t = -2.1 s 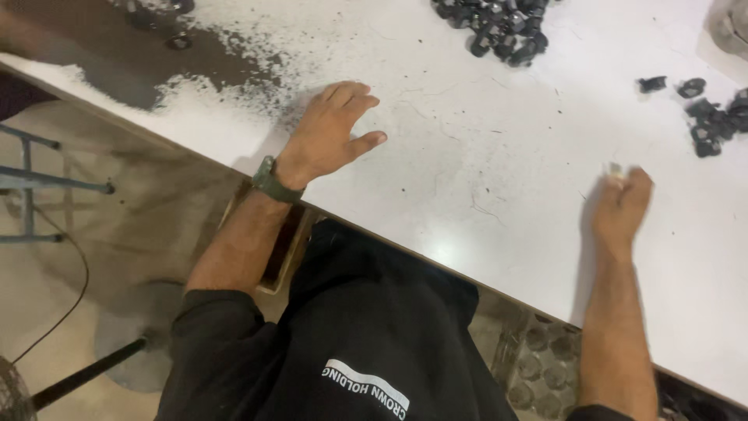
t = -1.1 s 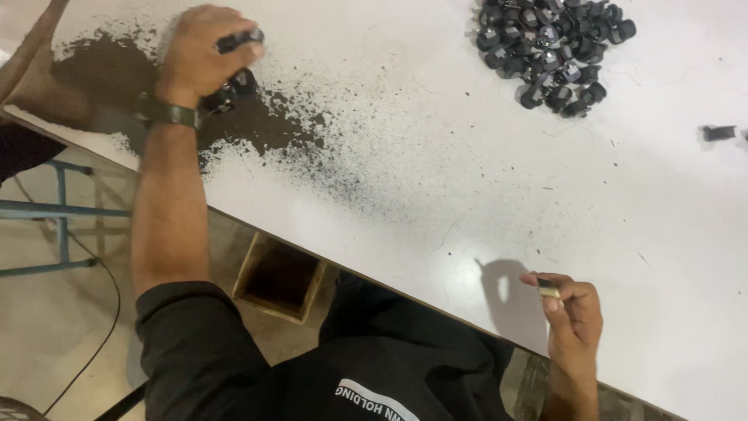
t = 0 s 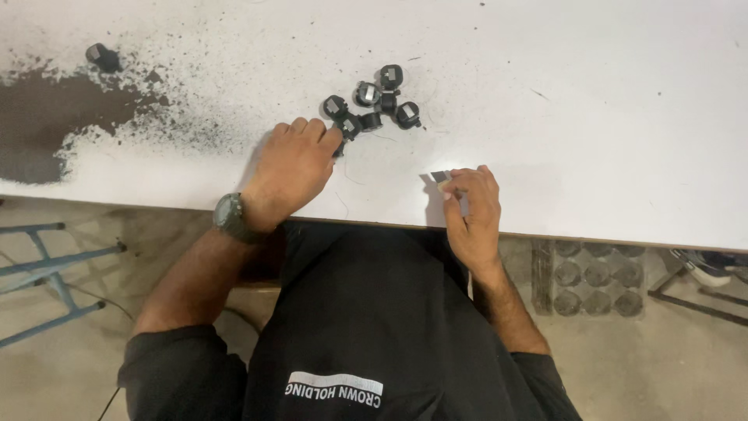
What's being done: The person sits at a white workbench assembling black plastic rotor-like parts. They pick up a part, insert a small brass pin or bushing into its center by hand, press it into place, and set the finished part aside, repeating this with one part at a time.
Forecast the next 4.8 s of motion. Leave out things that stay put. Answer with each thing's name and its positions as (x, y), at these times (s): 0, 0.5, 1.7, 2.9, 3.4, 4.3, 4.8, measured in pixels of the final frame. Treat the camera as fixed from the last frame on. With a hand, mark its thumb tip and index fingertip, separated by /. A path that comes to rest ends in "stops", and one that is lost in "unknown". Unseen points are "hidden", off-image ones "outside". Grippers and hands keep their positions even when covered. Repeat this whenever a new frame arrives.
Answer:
small blade with taped handle: (443, 179) (404, 173) (395, 209) (391, 205) (406, 174) (403, 185) (407, 185)
black plastic round part: (338, 149) (381, 193) (386, 189) (387, 190) (385, 186) (385, 197) (389, 198)
left hand: (330, 164)/(333, 140) (372, 203)/(384, 170) (375, 205)/(373, 203) (373, 203)/(375, 199) (368, 196)/(370, 180) (367, 205)/(367, 197) (372, 202)/(368, 199)
right hand: (451, 195)/(448, 188) (387, 208)/(400, 183) (394, 214)/(397, 208) (394, 212)/(390, 211) (389, 205)/(399, 181) (383, 215)/(398, 196) (388, 215)/(401, 193)

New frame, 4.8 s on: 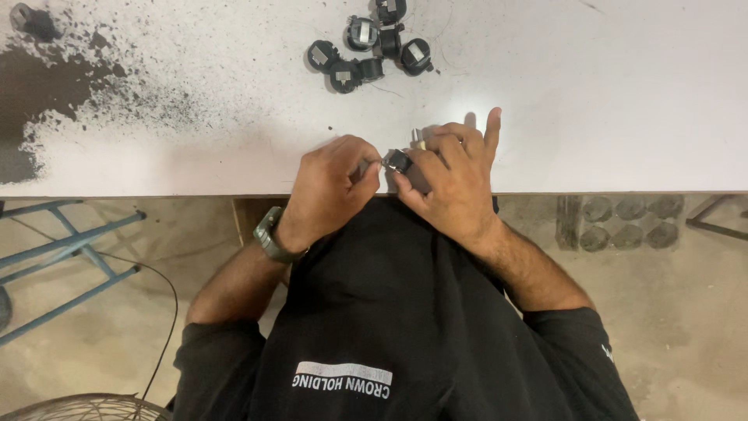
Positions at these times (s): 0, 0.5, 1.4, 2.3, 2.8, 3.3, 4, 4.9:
small blade with taped handle: (418, 141) (417, 185) (477, 134) (422, 131) (425, 140) (418, 187) (415, 192) (433, 160)
black plastic round part: (397, 161) (404, 163) (472, 114) (517, 75) stops
black plastic round part: (415, 55) (415, 55) (415, 55) (399, 159) stops
left hand: (378, 167)/(373, 165) (389, 172)/(381, 167) (423, 112)/(402, 76) (387, 174)/(402, 150) (379, 197)/(370, 184) (391, 173)/(387, 169) (391, 170)/(385, 171) (386, 166)/(380, 145)
right hand: (398, 178)/(411, 152) (412, 186)/(418, 182) (475, 150)/(480, 143) (405, 171)/(413, 144) (405, 177)/(421, 157) (414, 184)/(416, 177) (408, 187)/(410, 181) (421, 172)/(418, 163)

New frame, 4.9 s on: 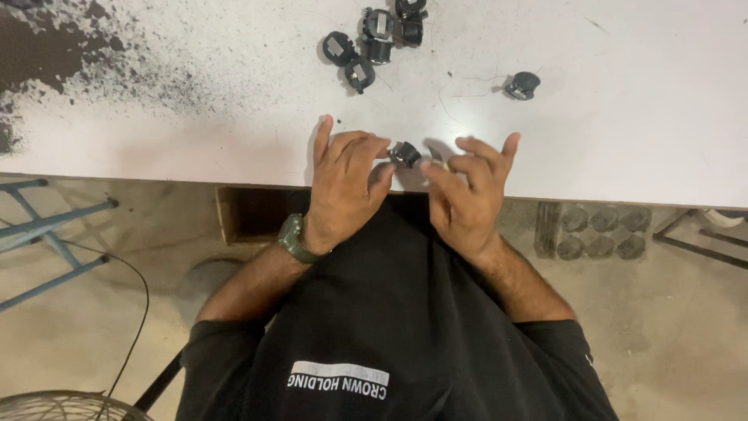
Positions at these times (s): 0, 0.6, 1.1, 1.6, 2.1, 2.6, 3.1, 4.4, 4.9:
small blade with taped handle: (436, 161) (424, 142) (423, 143) (418, 201) (414, 186) (424, 193) (472, 151) (435, 175) (415, 179)
black plastic round part: (404, 154) (402, 160) (401, 163) (410, 162) (409, 159) (410, 160) (464, 120) (510, 96) (510, 96)
black plastic round part: (359, 74) (359, 74) (359, 74) (359, 74) (359, 74) (359, 74) (359, 74) (405, 159) (406, 156)
left hand: (389, 165)/(385, 144) (381, 167)/(379, 165) (379, 167)/(376, 164) (397, 175)/(390, 169) (396, 173)/(388, 168) (397, 173)/(386, 167) (372, 106)/(341, 98) (392, 174)/(389, 168) (390, 173)/(386, 177)
right hand: (423, 172)/(421, 163) (400, 178)/(415, 153) (400, 181)/(412, 154) (413, 193)/(417, 190) (418, 184)/(413, 184) (420, 189)/(419, 184) (464, 157)/(465, 148) (419, 184)/(421, 174) (412, 181)/(416, 179)

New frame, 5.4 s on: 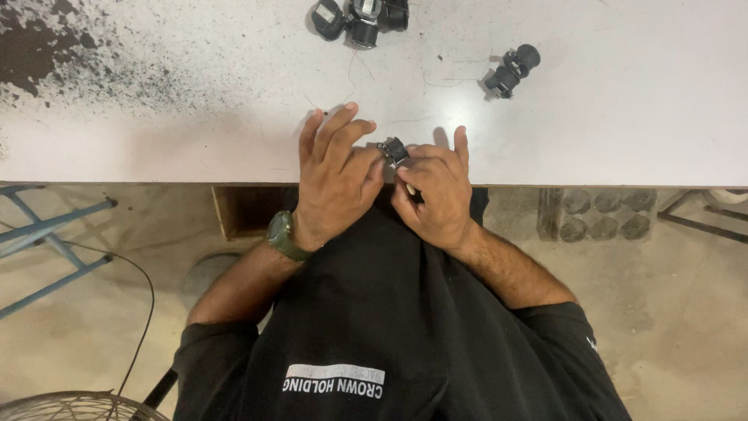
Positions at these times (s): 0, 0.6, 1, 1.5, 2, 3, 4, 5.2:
small blade with taped handle: (408, 184) (399, 171) (430, 127) (420, 131) (414, 135) (444, 160) (396, 126) (411, 177)
black plastic round part: (394, 151) (393, 149) (394, 144) (397, 149) (394, 154) (430, 131) (486, 75) (486, 75)
black plastic round part: (361, 34) (361, 34) (361, 34) (361, 34) (361, 34) (361, 34) (375, 150) (402, 158)
left hand: (378, 159)/(373, 159) (379, 162)/(377, 160) (374, 144)/(365, 133) (374, 154)/(368, 152) (374, 155)/(371, 150) (394, 139)/(375, 130) (377, 166)/(369, 147) (392, 172)/(391, 171)
right hand: (400, 177)/(404, 176) (402, 167)/(400, 173) (405, 168)/(414, 144) (395, 166)/(408, 140) (389, 169)/(404, 143) (437, 154)/(445, 147) (377, 166)/(383, 135) (413, 181)/(414, 179)

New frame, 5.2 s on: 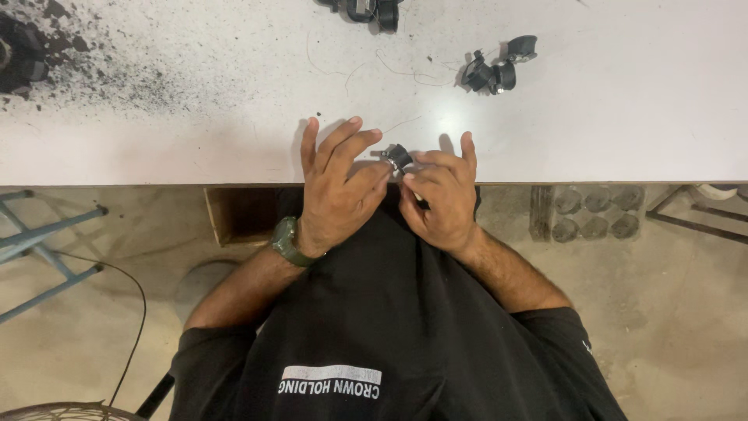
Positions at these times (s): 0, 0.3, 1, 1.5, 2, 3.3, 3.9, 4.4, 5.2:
small blade with taped handle: (406, 177) (399, 174) (394, 179) (391, 179) (400, 188) (416, 134) (412, 139) (406, 138) (409, 184)
left hand: (386, 172)/(385, 170) (382, 172)/(384, 173) (386, 169)/(384, 170) (375, 173)/(373, 175) (380, 169)/(378, 168) (383, 167)/(384, 151) (366, 159)/(365, 156) (366, 156)/(365, 153) (383, 163)/(375, 161)
right hand: (407, 181)/(408, 178) (405, 182)/(403, 176) (395, 182)/(400, 179) (394, 182)/(396, 177) (395, 182)/(398, 178) (394, 171)/(402, 144) (388, 171)/(399, 148) (386, 172)/(394, 148) (402, 178)/(407, 174)

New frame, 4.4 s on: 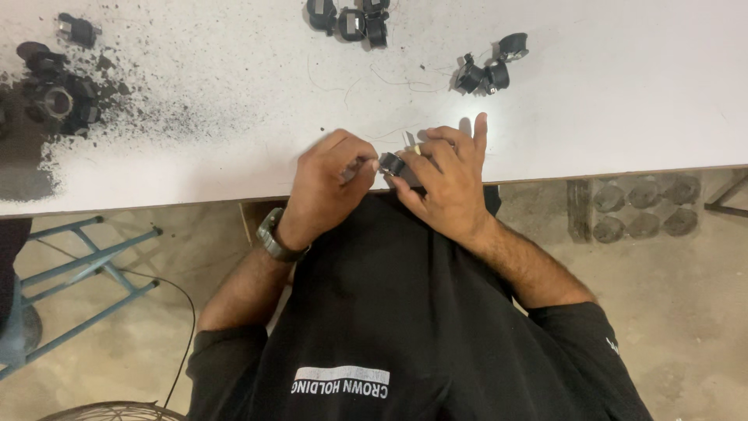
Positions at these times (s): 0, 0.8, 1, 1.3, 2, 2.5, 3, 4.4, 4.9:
small blade with taped handle: (413, 144) (417, 189) (418, 190) (427, 179) (411, 132) (417, 141) (405, 187) (400, 179) (415, 134)
black plastic round part: (392, 165) (402, 162) (404, 162) (415, 153) (476, 107) stops
black plastic round part: (376, 33) (376, 33) (376, 33) (376, 33) (378, 160) (386, 159) stops
left hand: (373, 165)/(371, 162) (390, 170)/(381, 169) (390, 171)/(382, 170) (395, 149)/(387, 150) (380, 174)/(381, 138) (391, 177)/(382, 171) (379, 173)/(373, 173) (379, 174)/(377, 173) (372, 167)/(371, 151)
right hand: (395, 179)/(401, 155) (412, 184)/(414, 179) (412, 186)/(413, 181) (426, 165)/(427, 157) (397, 177)/(399, 147) (396, 174)/(405, 151) (406, 187)/(409, 181) (405, 178)/(400, 182) (399, 175)/(405, 147)

